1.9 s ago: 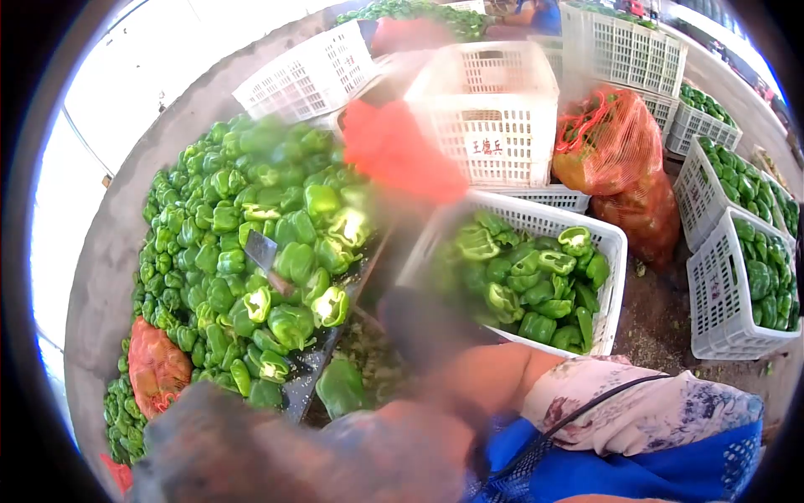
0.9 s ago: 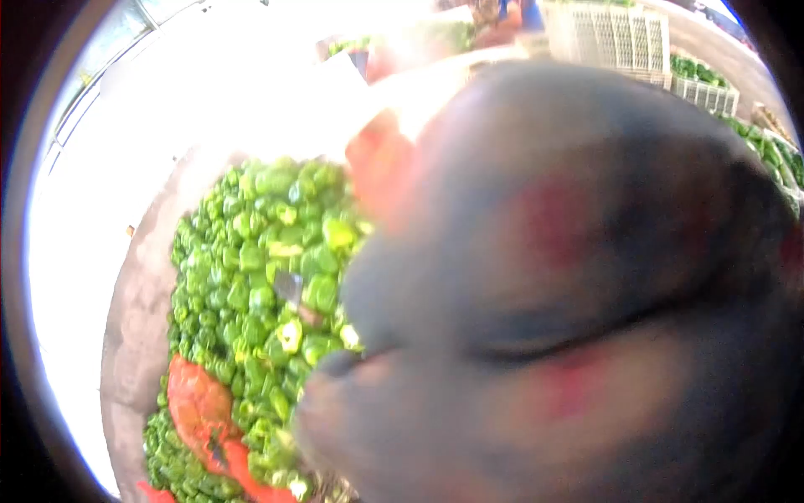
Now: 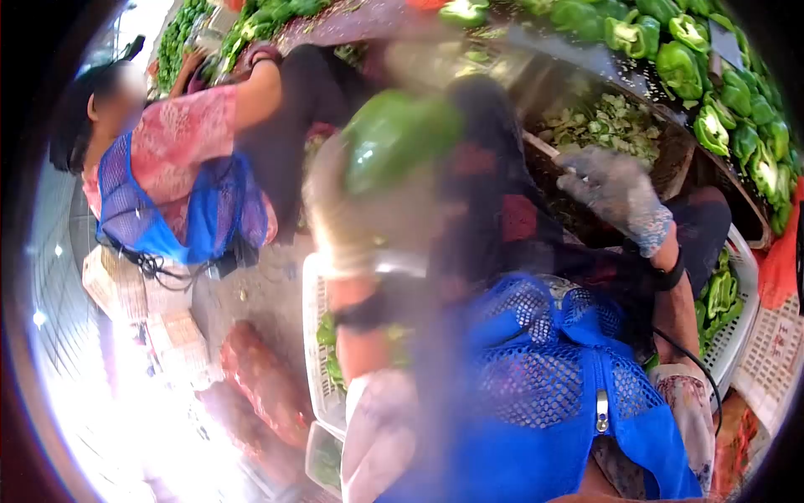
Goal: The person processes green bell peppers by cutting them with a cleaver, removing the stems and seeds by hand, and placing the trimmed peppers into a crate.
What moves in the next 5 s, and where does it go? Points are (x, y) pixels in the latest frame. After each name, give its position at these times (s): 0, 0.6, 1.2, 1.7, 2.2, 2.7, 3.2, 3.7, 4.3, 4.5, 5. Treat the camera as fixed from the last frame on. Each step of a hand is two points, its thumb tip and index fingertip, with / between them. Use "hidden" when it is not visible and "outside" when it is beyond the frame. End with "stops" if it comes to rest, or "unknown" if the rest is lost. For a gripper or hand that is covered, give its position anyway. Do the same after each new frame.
cut green bell pepper: hidden outside outside outside outside (582, 1) (622, 62) (650, 87) (610, 107) (608, 91) (592, 45)
left hand: (379, 168)/(349, 126) (307, 182)/(315, 172) (560, 53)/(560, 50) (546, 55)/(540, 46) (473, 17)/(506, 17) (548, 2)/outside (584, 36)/(591, 30) (623, 71)/(618, 53) (619, 104)/(625, 87) (623, 94)/(626, 76) (572, 61)/(571, 42)
right hand: (565, 180)/(564, 159) (624, 104)/(624, 90) (586, 14)/(587, 2) (522, 18)/outside (510, 16)/outside (560, 42)/(574, 21) (621, 78)/(609, 58) (605, 113)/(601, 98) (596, 136)/(596, 130) (585, 121)/(598, 120) (623, 120)/(628, 101)

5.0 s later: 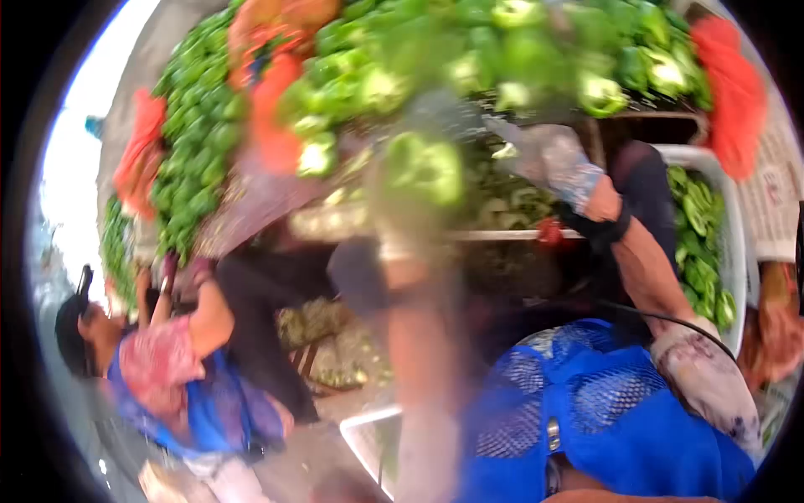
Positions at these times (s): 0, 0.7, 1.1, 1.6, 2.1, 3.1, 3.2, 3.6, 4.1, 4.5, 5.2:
cut green bell pepper: (423, 172) (462, 166) (474, 186) (460, 160) (469, 190) (505, 176) (507, 165) (497, 151) (464, 120) (442, 102) (442, 102)
cut green bell pepper: (315, 157) (315, 157) (315, 157) (315, 157) (315, 157) (315, 157) (315, 157) (311, 150) (352, 152) (398, 181) (444, 186)
left hand: (427, 168)/(416, 142) (477, 157)/(464, 127) (469, 160)/(475, 140) (449, 162)/(436, 119) (445, 183)/(458, 139) (464, 178)/(463, 157) (469, 158)/(462, 150) (313, 146)/(308, 150) (349, 153)/(329, 145) (339, 182)/(368, 156) (435, 163)/(429, 136)
right hand: (510, 162)/(503, 140) (495, 169)/(488, 164) (489, 172)/(471, 158) (494, 173)/(472, 127) (480, 196)/(457, 167) (499, 182)/(479, 149) (506, 167)/(493, 128) (481, 158)/(467, 97) (403, 128)/(381, 102) (413, 177)/(388, 154) (451, 202)/(439, 162)

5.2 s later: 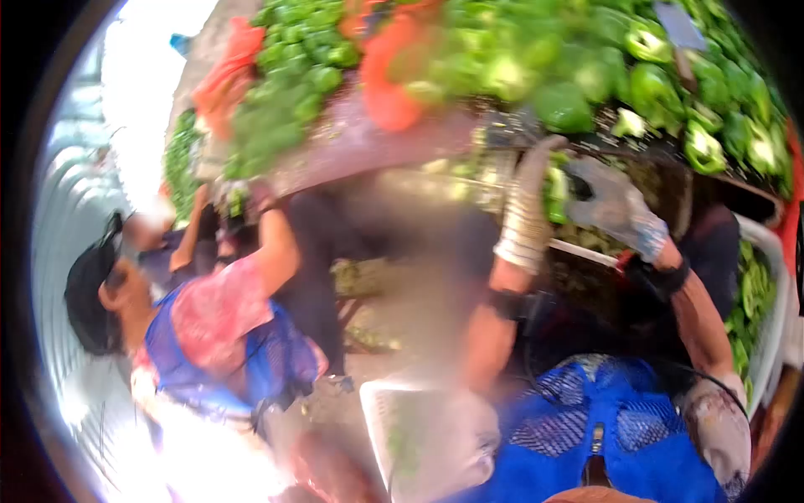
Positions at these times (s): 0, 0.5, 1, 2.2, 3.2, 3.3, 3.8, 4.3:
cut green bell pepper: (558, 189) (570, 194) (573, 189) (563, 138) hidden hidden hidden hidden
cut green bell pepper: (509, 78) (509, 78) (509, 78) (509, 78) hidden hidden (529, 114) (596, 160)
left hand: (565, 167)/(564, 140) (566, 158)/(583, 159) (579, 175)/(569, 153) (542, 115)/(527, 79) (599, 131)/(586, 93) (590, 126)/(577, 94) (593, 138)/(591, 119) (682, 182)/(671, 166)
right hand: (565, 206)/(561, 166) (584, 231)/(575, 218) (602, 199)/(594, 186) (632, 142)/(631, 130) (773, 296)/(786, 278) (753, 304)/(768, 279) (701, 389)/(710, 376) (751, 291)/(750, 290)

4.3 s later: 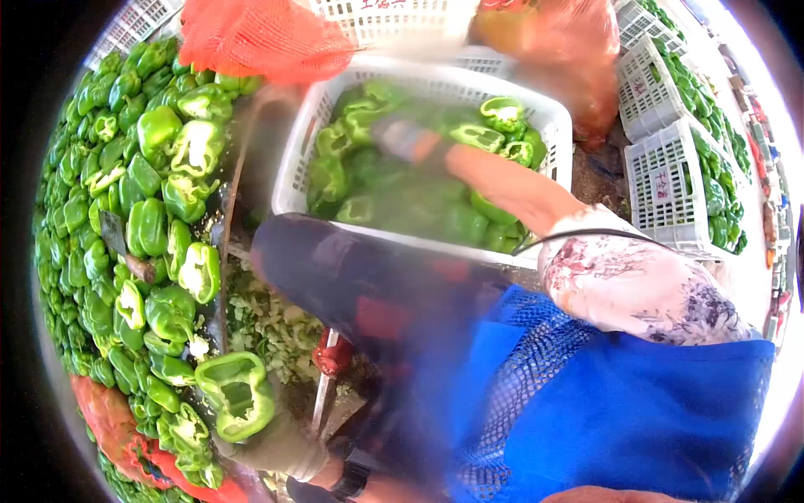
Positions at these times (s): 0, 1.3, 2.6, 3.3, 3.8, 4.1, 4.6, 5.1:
cut green bell pepper: (236, 395) (273, 369) (272, 343) (277, 425) (291, 414) (290, 417) (301, 405) (304, 410)
left hand: (212, 428)/(209, 385) (249, 399)/(242, 358) (282, 336)/(243, 323) (270, 424)/(252, 415) (279, 412)/(263, 398) (271, 417)/(263, 397) (278, 403)/(284, 386) (280, 403)/(279, 387)
right hand: (367, 138)/(369, 134) (511, 213)/(494, 182) (318, 354)/(291, 331) (301, 421)/(286, 414) (312, 406)/(304, 399) (316, 412)/(303, 404) (325, 402)/(315, 393) (325, 411)/(315, 410)

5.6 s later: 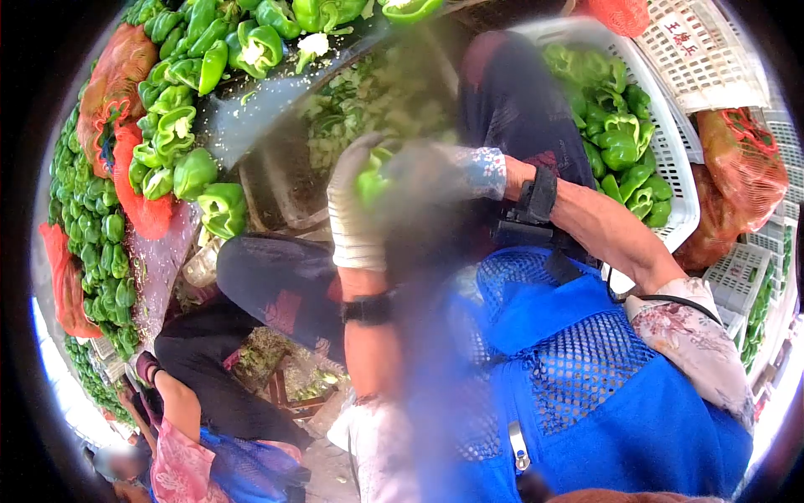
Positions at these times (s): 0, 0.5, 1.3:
cut green bell pepper: (378, 177) (379, 178) (329, 175)
left hand: (358, 149)/(378, 133) (358, 154)/(365, 144) (278, 162)/(291, 127)
right hand: (398, 209)/(388, 205) (396, 200)/(395, 186) (372, 155)/(359, 143)

